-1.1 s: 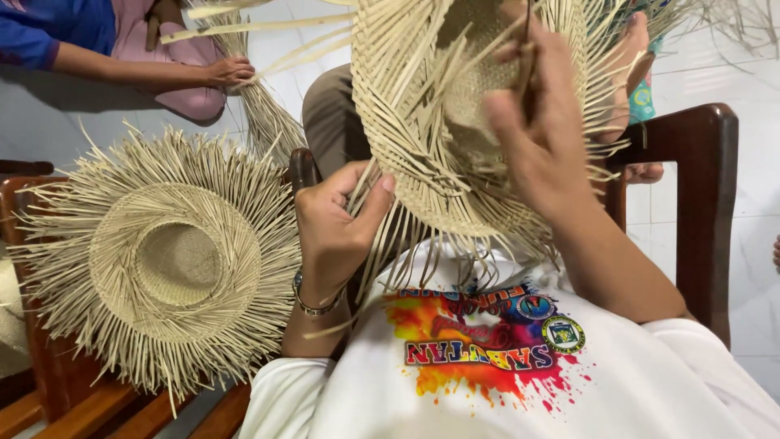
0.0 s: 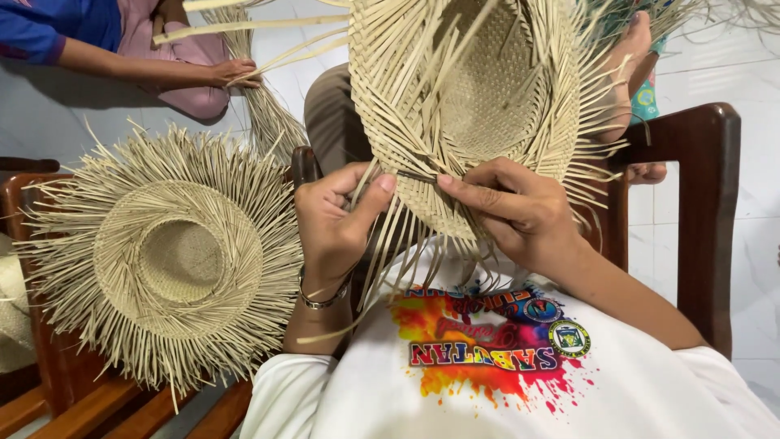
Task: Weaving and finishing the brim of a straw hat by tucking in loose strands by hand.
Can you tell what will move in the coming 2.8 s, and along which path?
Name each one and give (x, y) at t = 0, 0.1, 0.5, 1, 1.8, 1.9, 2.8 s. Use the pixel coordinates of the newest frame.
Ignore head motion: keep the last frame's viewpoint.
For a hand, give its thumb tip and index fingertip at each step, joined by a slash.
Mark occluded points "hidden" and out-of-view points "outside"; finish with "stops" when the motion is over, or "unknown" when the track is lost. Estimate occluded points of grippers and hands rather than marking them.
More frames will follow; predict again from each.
thin dark metal weaving tool: (439, 182) (439, 182) (434, 177) (428, 176) (422, 178) (422, 177) (411, 177)
left hand: (391, 179)/(395, 193) (391, 179)/(399, 181) (386, 176)/(395, 182) (382, 174)/(391, 182) (370, 172)/(388, 176) (371, 174)/(388, 178) (359, 171)/(354, 156)
right hand: (468, 200)/(446, 183) (467, 192)/(440, 185) (459, 195)/(437, 184) (454, 189)/(425, 181) (442, 192)/(418, 183) stops

